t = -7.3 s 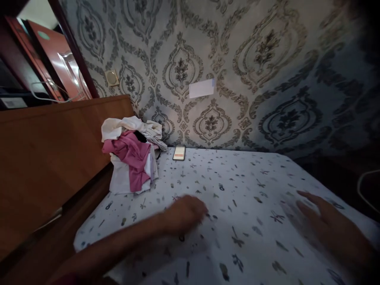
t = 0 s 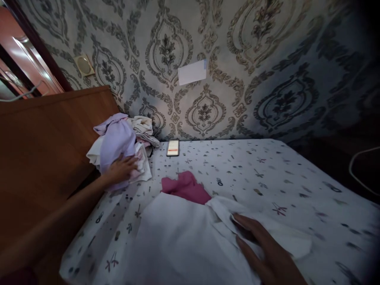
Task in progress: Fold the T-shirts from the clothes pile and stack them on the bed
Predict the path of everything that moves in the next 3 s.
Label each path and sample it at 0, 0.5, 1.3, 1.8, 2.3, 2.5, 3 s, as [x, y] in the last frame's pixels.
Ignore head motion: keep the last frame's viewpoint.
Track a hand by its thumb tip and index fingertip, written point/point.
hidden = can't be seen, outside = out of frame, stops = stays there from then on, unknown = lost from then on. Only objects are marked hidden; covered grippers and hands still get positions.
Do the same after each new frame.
pink T-shirt with smiley print: [185, 188] [185, 188] [185, 188] [185, 188] [209, 276] [210, 263] [241, 202]
white shirt: [187, 241] [187, 241] [193, 264] [139, 185] [111, 144] stops
left hand: [132, 174]/[139, 170] [140, 179]/[145, 177] [207, 249]/[216, 228] unknown
right hand: [238, 237]/[232, 218] [241, 240]/[233, 221] [192, 223]/[191, 221] [240, 252]/[233, 234] outside outside outside

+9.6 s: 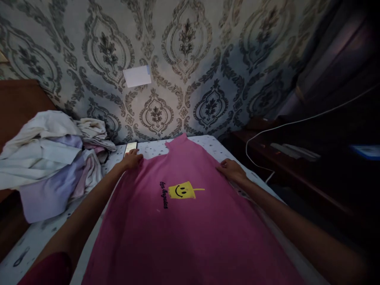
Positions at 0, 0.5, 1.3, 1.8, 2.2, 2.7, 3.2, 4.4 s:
pink T-shirt with smiley print: [181, 214] [180, 213] [181, 222] [190, 225] [182, 220] [178, 227] [183, 242] [181, 206]
left hand: [140, 160]/[141, 158] [126, 158]/[121, 161] [207, 168]/[209, 168] [222, 166]/[224, 164] [226, 203]/[223, 187] outside outside [141, 182]/[143, 172]
right hand: [217, 166]/[220, 167] [220, 164]/[222, 165] [250, 211]/[257, 214] [270, 217]/[260, 208] [291, 249]/[285, 231] outside outside [202, 158]/[200, 157]

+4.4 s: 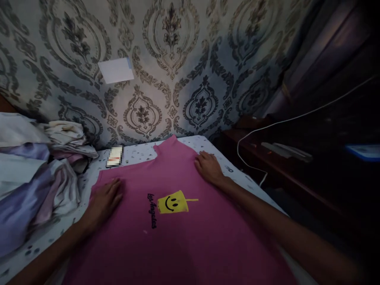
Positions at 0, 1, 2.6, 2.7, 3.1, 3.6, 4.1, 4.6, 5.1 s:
pink T-shirt with smiley print: [172, 218] [173, 220] [163, 222] [167, 223] [174, 218] [177, 229] [177, 229] [174, 220] [172, 221]
left hand: [125, 195]/[128, 182] [155, 166]/[159, 162] outside outside outside outside [99, 182]/[98, 175] [100, 170]/[100, 172] [118, 176]/[118, 167]
right hand: [193, 162]/[192, 160] [179, 139]/[178, 138] outside outside unknown

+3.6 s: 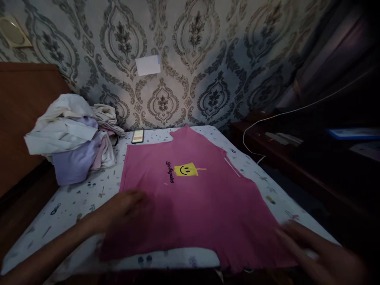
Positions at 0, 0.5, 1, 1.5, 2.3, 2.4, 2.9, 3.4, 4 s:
pink T-shirt with smiley print: [185, 198] [185, 198] [183, 189] [183, 184] [183, 184] [183, 184] [181, 184] [179, 191] [179, 191]
left hand: [144, 205]/[151, 202] [130, 150]/[128, 147] [129, 143]/[128, 145] [144, 147]/[144, 142] [173, 153]/[173, 149] [181, 146]/[181, 146] [173, 130]/[172, 130] [185, 137]/[186, 133] [157, 156]/[154, 149]
right hand: [238, 206]/[227, 196] [193, 148]/[192, 148] [190, 129]/[190, 129] [183, 130]/[183, 129] [197, 138]/[195, 137] [201, 135]/[199, 134] [196, 136]/[195, 136] [192, 134]/[191, 133] [212, 151]/[211, 145]

